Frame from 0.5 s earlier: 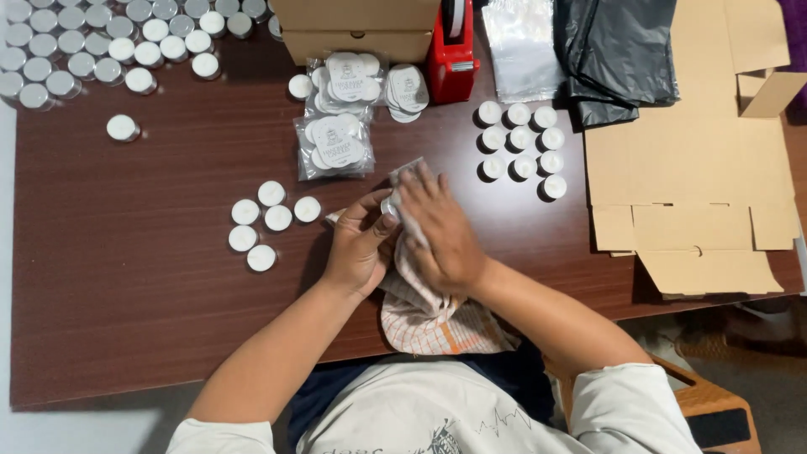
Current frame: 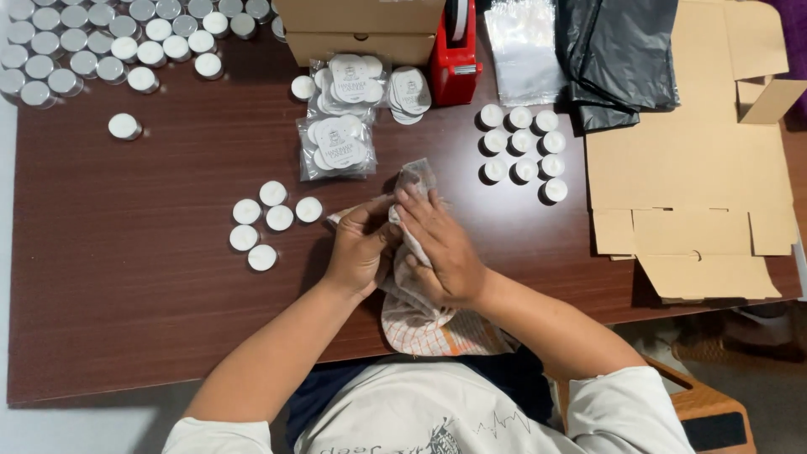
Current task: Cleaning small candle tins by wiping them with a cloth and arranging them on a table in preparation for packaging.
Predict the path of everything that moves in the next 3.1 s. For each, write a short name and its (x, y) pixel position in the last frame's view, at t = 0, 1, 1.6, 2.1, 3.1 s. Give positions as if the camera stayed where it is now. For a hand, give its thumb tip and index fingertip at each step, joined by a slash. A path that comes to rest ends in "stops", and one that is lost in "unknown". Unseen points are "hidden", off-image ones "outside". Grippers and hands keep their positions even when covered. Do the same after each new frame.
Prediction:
small round candle tin: (392, 213) (386, 204) (375, 195) (414, 195) (497, 194)
left hand: (403, 221)/(398, 197) (386, 205)/(393, 194) (359, 193)/(374, 181) (428, 233)/(424, 218) (435, 242)/(435, 223)
right hand: (407, 262)/(394, 210) (403, 272)/(391, 212) (407, 284)/(385, 234) (417, 247)/(412, 222) (474, 211)/(487, 192)

